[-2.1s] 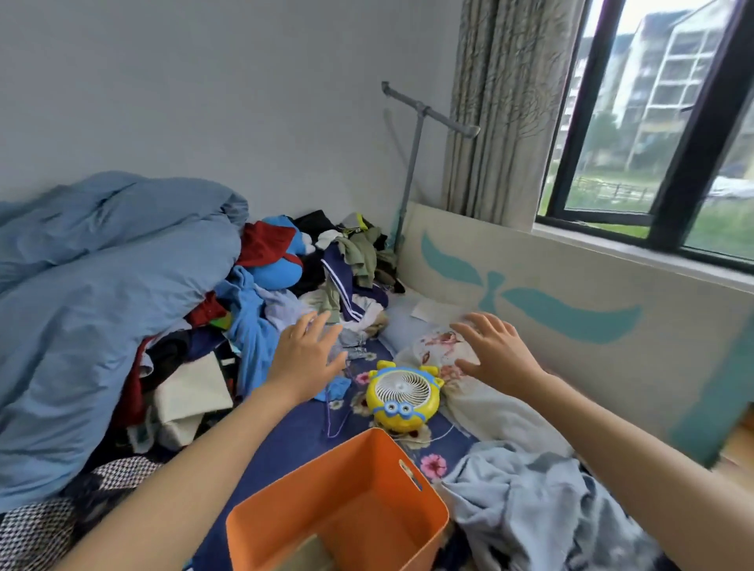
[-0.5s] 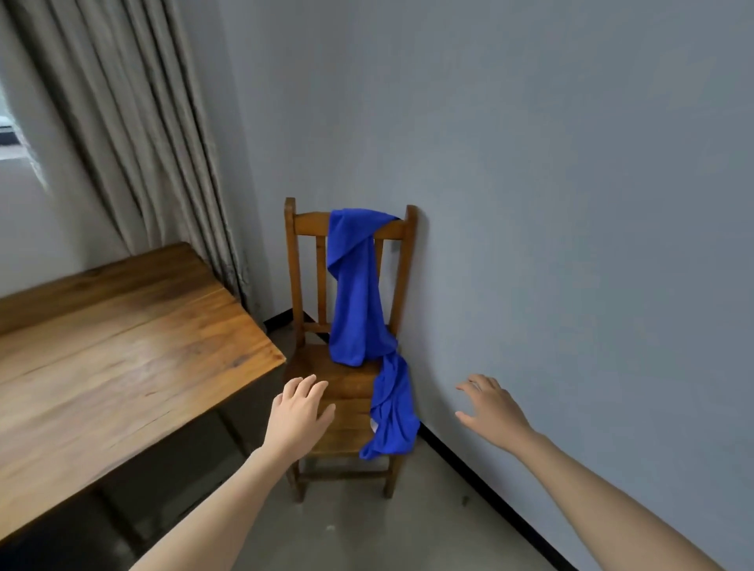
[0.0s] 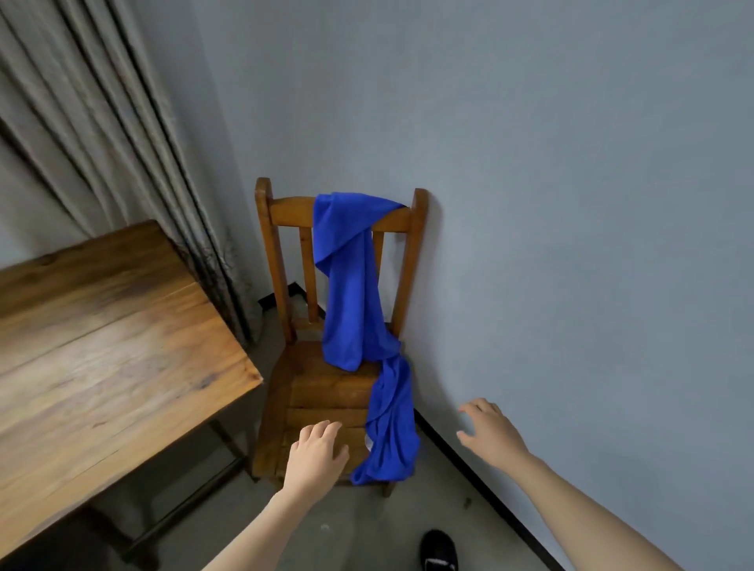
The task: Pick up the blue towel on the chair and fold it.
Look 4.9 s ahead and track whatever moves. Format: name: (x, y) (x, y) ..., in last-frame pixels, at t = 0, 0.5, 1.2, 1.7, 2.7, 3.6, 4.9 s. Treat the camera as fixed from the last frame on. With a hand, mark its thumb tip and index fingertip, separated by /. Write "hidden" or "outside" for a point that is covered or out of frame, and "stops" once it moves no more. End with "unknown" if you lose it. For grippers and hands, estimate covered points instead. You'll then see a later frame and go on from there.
blue towel with white tag: (391, 424) (391, 424) (391, 428) (371, 394) (350, 267) (329, 358) (313, 329)
left hand: (347, 438)/(340, 413) (361, 415)/(347, 404) (380, 424)/(365, 412) (357, 401)/(353, 397) (264, 319)/(269, 314) (290, 253)/(287, 249) (275, 354)/(282, 352)
right hand: (458, 426)/(457, 402) (429, 384)/(420, 371) (405, 420)/(391, 406) (375, 379)/(374, 372) (362, 177)/(376, 182) (310, 284)/(292, 272) (286, 173)/(295, 197)

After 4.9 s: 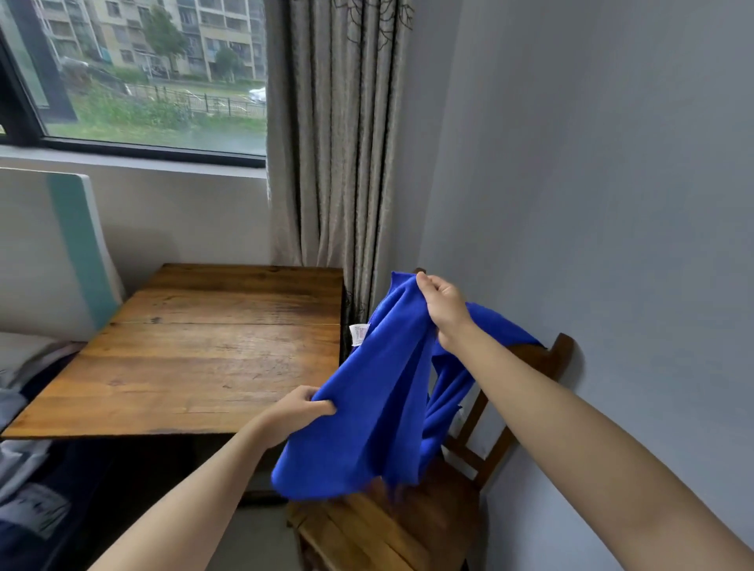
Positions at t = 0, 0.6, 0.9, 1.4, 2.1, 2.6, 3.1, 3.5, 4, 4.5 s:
blue towel with white tag: (371, 406) (265, 473) (276, 453) (356, 363) (394, 362) (432, 545) outside (400, 560) (386, 547) (384, 551)
left hand: (337, 409)/(342, 411) (200, 436)/(215, 432) (204, 442)/(219, 433) (237, 317)/(233, 311) (280, 255)/(282, 264) (286, 489)/(300, 498) outside (305, 536)/(310, 539) (312, 524)/(318, 531) (310, 510)/(315, 518)
right hand: (417, 272)/(413, 292) (343, 340)/(336, 360) (376, 309)/(366, 319) (457, 240)/(451, 247) (529, 267)/(525, 271) (574, 459)/(556, 450) (524, 562)/outside (486, 516)/(483, 517) (438, 507)/(437, 509) (419, 492)/(420, 493)

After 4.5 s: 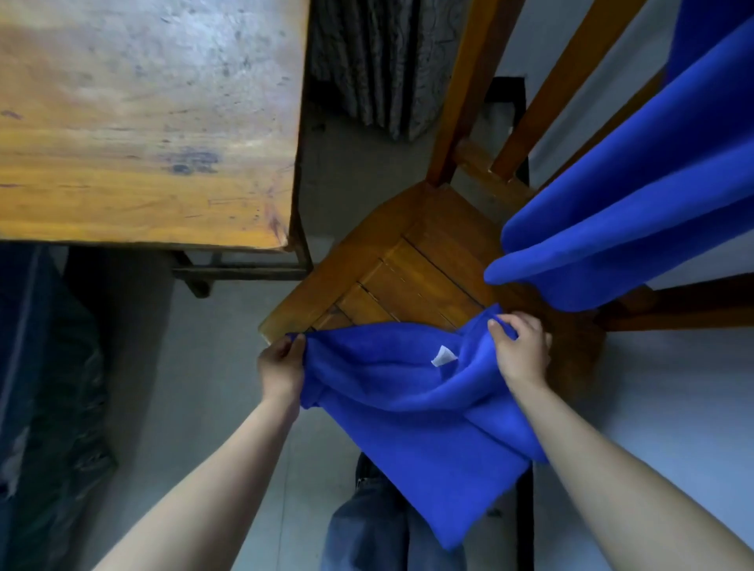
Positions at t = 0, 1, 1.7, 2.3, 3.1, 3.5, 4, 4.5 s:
blue towel with white tag: (418, 406) (415, 414) (357, 562) hidden (332, 525) (404, 441) (410, 418) (410, 383)
left hand: (299, 337)/(306, 349) (279, 361)/(283, 365) outside unknown
right hand: (493, 321)/(494, 319) (514, 332)/(510, 329) outside unknown

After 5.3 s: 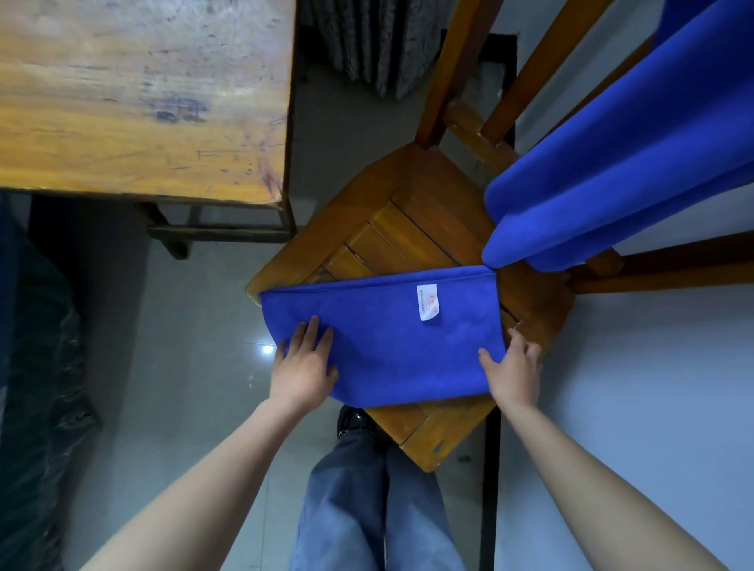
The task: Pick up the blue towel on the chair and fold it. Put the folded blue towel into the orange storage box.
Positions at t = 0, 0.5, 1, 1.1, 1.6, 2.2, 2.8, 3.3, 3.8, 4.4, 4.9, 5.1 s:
blue towel with white tag: (389, 336) (414, 347) (463, 376) (445, 373) (434, 369) (434, 372) (434, 372) (434, 372) (434, 377) (438, 479) outside hidden
left hand: (336, 357)/(329, 317) (356, 363)/(351, 324) (375, 387)/(380, 347) (379, 395)/(389, 358) (374, 393)/(379, 351) (411, 388)/(405, 351) (428, 362)/(402, 320) (386, 437)/(407, 395) (387, 414)/(403, 398) (354, 506)/(371, 463) unknown
right hand: (483, 348)/(513, 330) (515, 371)/(524, 377) (523, 402)/(538, 402) (484, 403)/(497, 401) (405, 389)/(414, 386) (457, 379)/(472, 351) (445, 362)/(465, 320) (471, 438)/(447, 411) (464, 424)/(453, 423) (519, 484)/(509, 489) unknown

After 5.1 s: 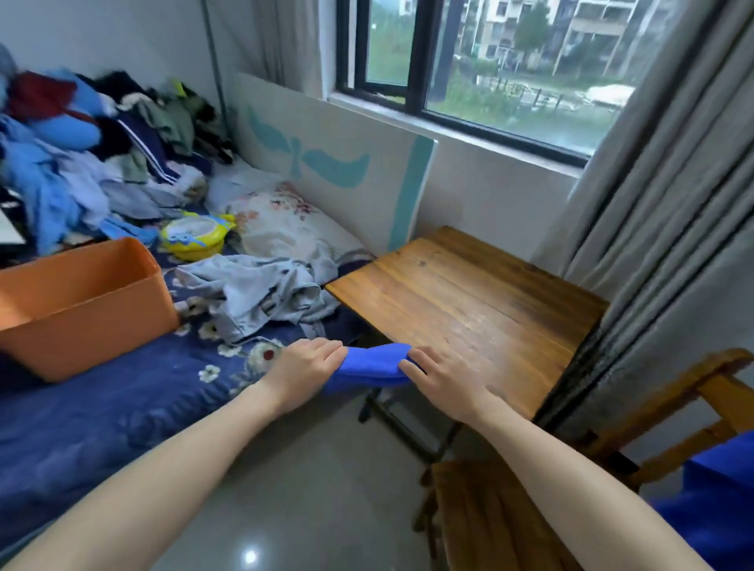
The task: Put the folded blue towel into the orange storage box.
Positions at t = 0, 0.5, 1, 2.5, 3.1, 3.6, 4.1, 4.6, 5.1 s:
blue towel with white tag: (371, 366) (189, 325) (152, 291) (26, 258) (39, 298) (50, 320) (45, 311) stops
left hand: (322, 359)/(332, 362) (138, 329)/(160, 320) (111, 304)/(123, 284) (0, 269)/(19, 269) (26, 341)/(35, 341) (44, 353)/(49, 358) (44, 347)/(50, 344) outside outside
right hand: (422, 370)/(409, 366) (245, 316)/(230, 307) (210, 281)/(187, 267) (76, 255)/(66, 253) (90, 314)/(95, 324) (97, 344)/(94, 348) (92, 321)/(82, 325) (72, 251)/(58, 245) (77, 187)/(71, 166)

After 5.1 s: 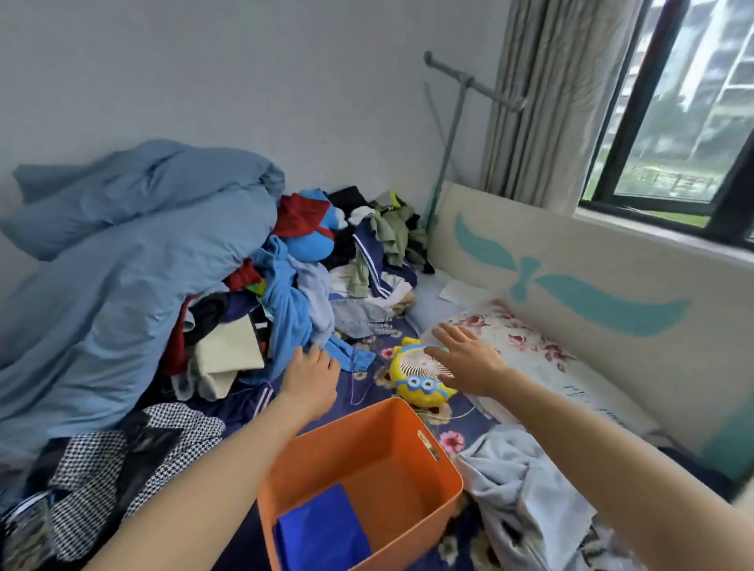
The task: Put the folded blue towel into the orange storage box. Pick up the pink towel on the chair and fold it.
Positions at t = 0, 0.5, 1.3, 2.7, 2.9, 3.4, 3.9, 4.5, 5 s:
left hand: (333, 377)/(330, 354) (479, 398)/(469, 384) unknown
right hand: (445, 387)/(432, 351) (676, 493)/(654, 431) unknown

